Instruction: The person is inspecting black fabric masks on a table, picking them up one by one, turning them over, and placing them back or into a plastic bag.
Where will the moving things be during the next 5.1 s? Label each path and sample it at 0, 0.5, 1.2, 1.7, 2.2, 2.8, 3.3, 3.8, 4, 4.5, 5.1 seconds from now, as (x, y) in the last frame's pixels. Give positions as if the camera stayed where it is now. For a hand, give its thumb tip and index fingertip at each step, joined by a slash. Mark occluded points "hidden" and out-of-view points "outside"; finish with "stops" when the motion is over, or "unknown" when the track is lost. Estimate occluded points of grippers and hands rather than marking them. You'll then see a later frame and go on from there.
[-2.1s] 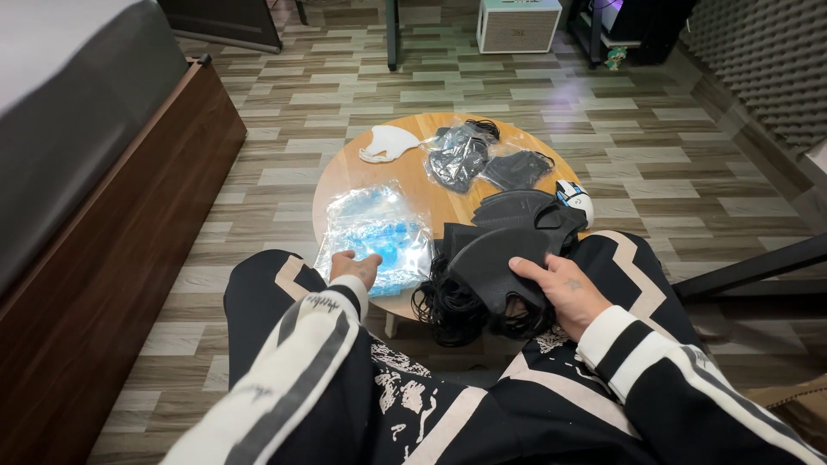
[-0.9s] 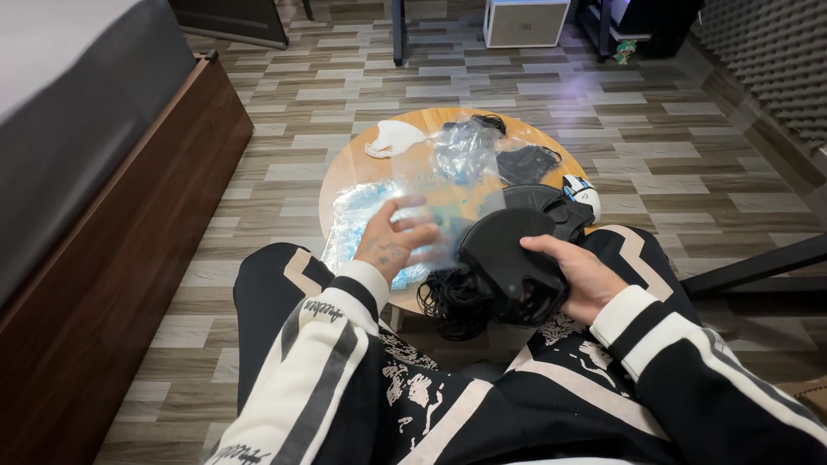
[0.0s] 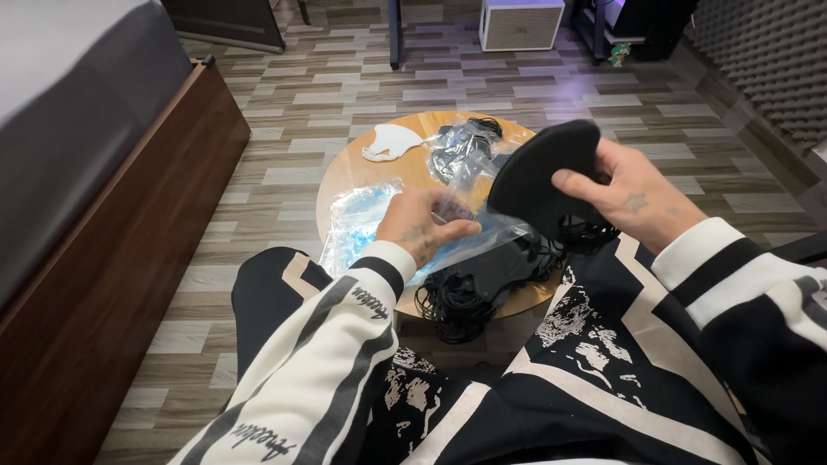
stack of black masks: (549, 181) (525, 236) (515, 241) (500, 245) (468, 223) (554, 208) hidden hidden hidden hidden hidden
clear plastic bag: (465, 232) (476, 248) (493, 240) (503, 248) (471, 227) (554, 214) hidden hidden hidden hidden hidden
left hand: (480, 229)/(466, 225) (506, 239)/(491, 226) (454, 178)/(413, 166) (505, 243)/(488, 242) (472, 199)/(434, 216) (534, 245)/(521, 236) (445, 252)/(441, 252) (439, 257)/(435, 256) (439, 258)/(435, 258) (434, 261)/(432, 260) (431, 265)/(434, 267)
right hand: (557, 176)/(547, 158) (514, 236)/(507, 222) (546, 248)/(559, 260) (502, 251)/(499, 245) (504, 253)/(487, 263) (589, 225)/(571, 221) unknown

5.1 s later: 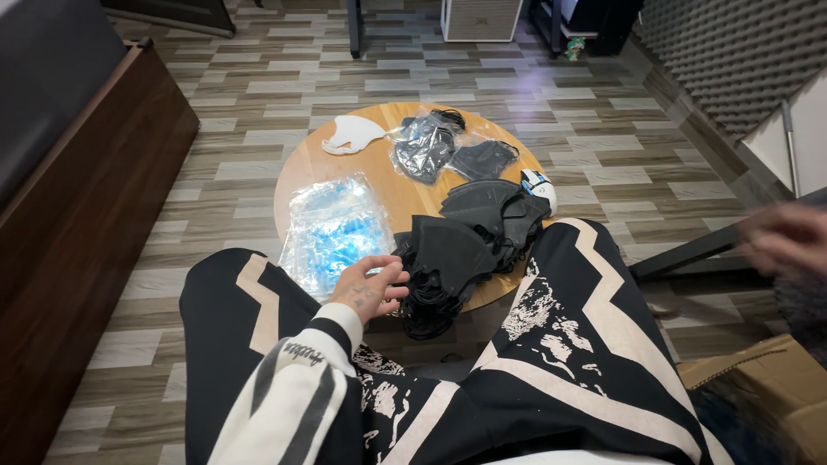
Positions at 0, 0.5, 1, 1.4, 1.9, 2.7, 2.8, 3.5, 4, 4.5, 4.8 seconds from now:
bunch of black masks: (448, 253) (448, 253) (444, 251) (445, 251) (448, 250) (411, 286) (412, 283) (406, 275) (395, 265) (422, 276) (425, 280)
black fabric mask: hidden hidden hidden hidden hidden (454, 247) (454, 246) (469, 242) (436, 279) (432, 277) (429, 281)
left hand: (398, 262)/(401, 263) (400, 272)/(399, 268) (398, 273)/(399, 270) (399, 273)/(399, 270) (412, 256)/(398, 252) (409, 273)/(393, 275) (411, 273)/(396, 273) (400, 260)/(387, 259) (391, 252)/(385, 253) (416, 233)/(414, 252) (419, 247)/(421, 263)
right hand: (741, 252)/(725, 236) (460, 249)/(476, 218) (465, 265)/(480, 232) (474, 247)/(483, 233) (486, 228)/(477, 220) (467, 262)/(484, 234) (466, 266)/(484, 235) (497, 230)/(495, 224) (462, 257)/(454, 248) (452, 259)/(455, 253) (445, 256)/(438, 260)

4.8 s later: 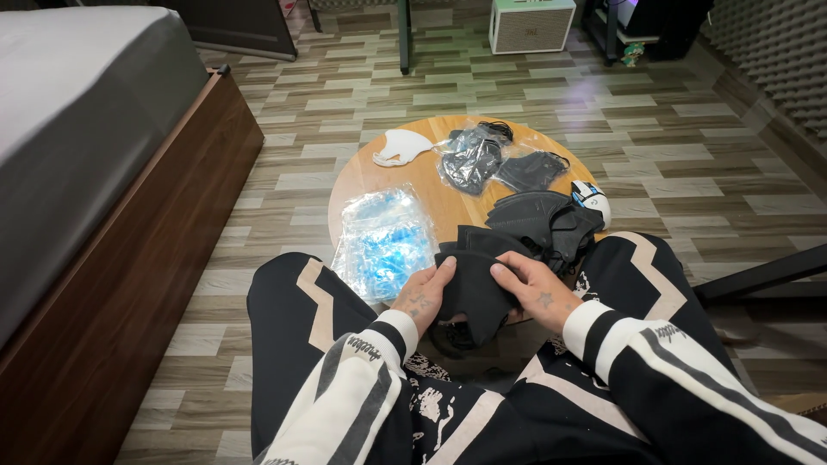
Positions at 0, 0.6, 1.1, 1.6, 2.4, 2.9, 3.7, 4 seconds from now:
bunch of black masks: (472, 289) (444, 280) (451, 281) (436, 274) (459, 285) (474, 298) (481, 286) (462, 281)
black fabric mask: hidden (499, 262) (503, 262) (527, 243) (474, 284) (476, 298) hidden hidden
left hand: (465, 256)/(466, 273) (436, 263)/(429, 271) (444, 266)/(436, 273) (429, 261)/(423, 268) (458, 246)/(455, 267) (469, 258)/(465, 268) (456, 254)/(460, 264) (460, 268)/(446, 277)
right hand: (491, 267)/(484, 271) (521, 268)/(537, 255) (522, 274)/(543, 256) (561, 241)/(559, 238) (503, 273)/(497, 279) (494, 273)/(488, 279) (500, 262)/(493, 271) (502, 257)/(497, 265)

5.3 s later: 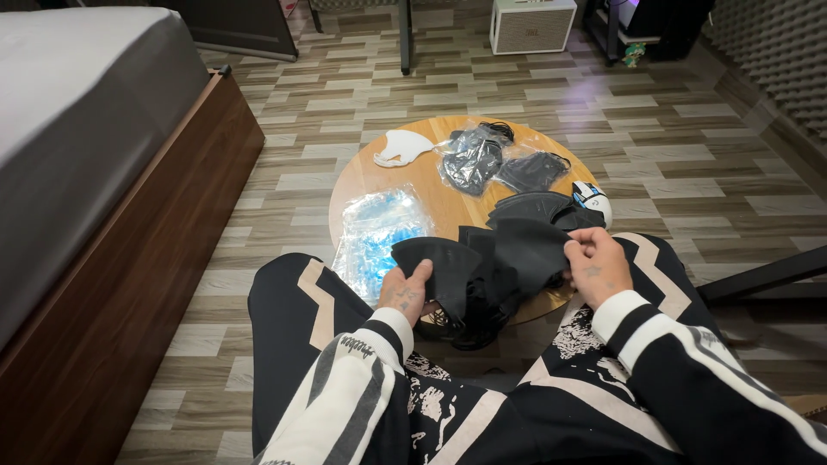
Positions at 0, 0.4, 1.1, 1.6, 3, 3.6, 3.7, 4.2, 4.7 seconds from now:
bunch of black masks: (439, 269) (450, 276) (468, 282) (477, 283) (448, 275) (436, 263) (439, 265) (463, 279) (469, 282)
black fabric mask: (530, 253) (472, 280) (473, 282) (478, 283) hidden hidden hidden hidden hidden
black fabric mask: hidden hidden hidden hidden (501, 263) (525, 278) (513, 300) (473, 279) (472, 282)
left hand: (432, 260)/(423, 271) (464, 259)/(453, 271) (469, 240)/(459, 264) (436, 236)/(449, 233) (440, 264)/(436, 270) (427, 252)/(424, 260) (434, 253)/(428, 260) (471, 258)/(470, 273) (467, 248)/(467, 261)
right hand: (568, 246)/(566, 241) (505, 269)/(506, 263) (491, 258)/(494, 251) (501, 252)/(486, 261) (525, 267)/(533, 260) (557, 262)/(553, 261) (542, 272)/(538, 275) (499, 260)/(505, 258) (491, 253)/(489, 251)

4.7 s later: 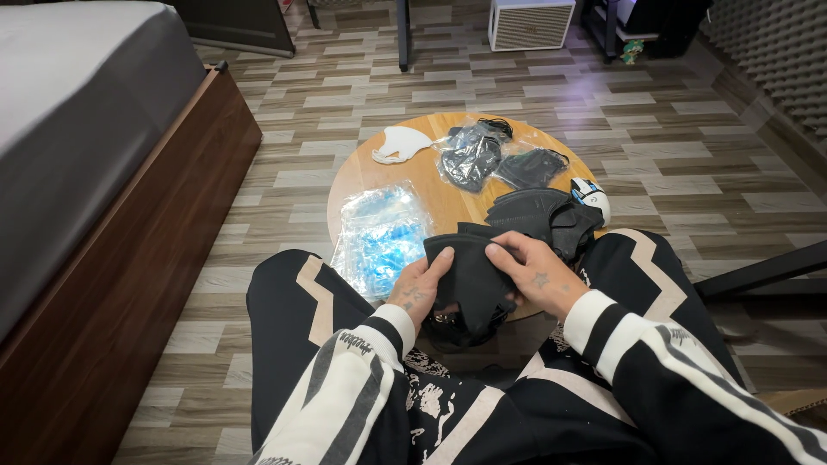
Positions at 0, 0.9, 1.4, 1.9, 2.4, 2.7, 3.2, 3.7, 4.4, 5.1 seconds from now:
bunch of black masks: (468, 278) (474, 278) (442, 267) (442, 267) (440, 265) (430, 261) (454, 275) (464, 272) (450, 267) (450, 268)
black fabric mask: hidden hidden (495, 257) (495, 257) (501, 256) (526, 242) (468, 272) (466, 272) hidden hidden
white and blue computer mouse: (591, 199) (591, 199) (591, 199) (591, 199) (591, 199) (591, 199) (591, 199) (591, 199) (590, 180) (581, 180)
left hand: (465, 243)/(465, 257) (471, 259)/(470, 266) (434, 259)/(426, 264) (433, 257)/(427, 262) (435, 255)/(430, 261) (423, 249)/(415, 256) (459, 258)/(455, 263) (454, 227)/(446, 256) (435, 244)/(441, 253) (435, 245)/(442, 257)
right hand: (489, 248)/(487, 247) (495, 245)/(484, 258) (512, 269)/(523, 248) (508, 277)/(525, 246) (526, 250)/(527, 242) (554, 230)/(547, 224) (486, 250)/(486, 242) (481, 246)/(485, 235) (581, 185)/(597, 169) (571, 176)/(583, 178)

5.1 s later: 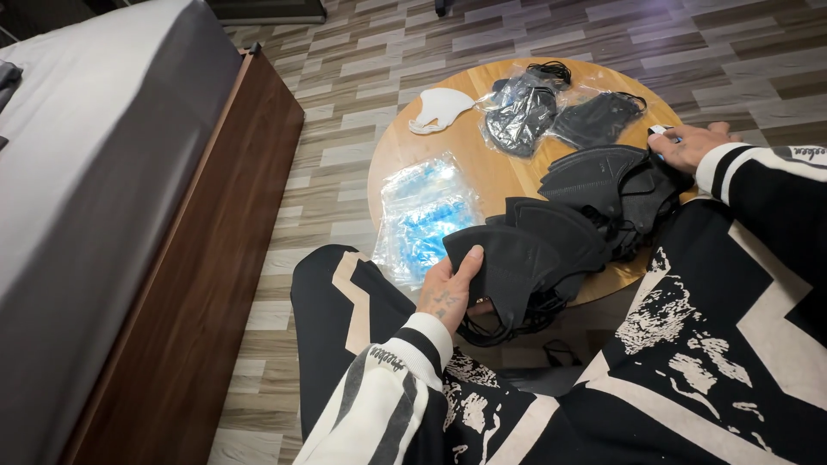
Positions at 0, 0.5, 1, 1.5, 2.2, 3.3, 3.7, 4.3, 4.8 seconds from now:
bunch of black masks: (498, 269) (499, 269) (492, 267) (482, 254) (469, 246) (510, 282) (520, 285) (524, 277) (493, 269)
black fabric mask: (562, 236) (562, 236) (562, 236) (562, 236) (593, 276) (512, 293) (517, 296) (521, 287) hidden
white and blue computer mouse: (665, 139) (663, 145) (668, 158) (678, 181) stops
left hand: (479, 245)/(488, 254) (479, 246)/(487, 257) (474, 245)/(481, 253) (467, 235)/(470, 244) (454, 232)/(457, 238) (502, 251)/(506, 260) (463, 231)/(487, 221) (520, 259)/(520, 261) (489, 257)/(480, 264)
right hand: (652, 133)/(667, 132) (654, 131)/(667, 130) (639, 125)/(649, 112) (559, 249)/(578, 208) (614, 234)/(607, 226) (526, 241)/(534, 221) (545, 246)/(528, 249) (536, 226)/(523, 238) (557, 267)/(570, 238)

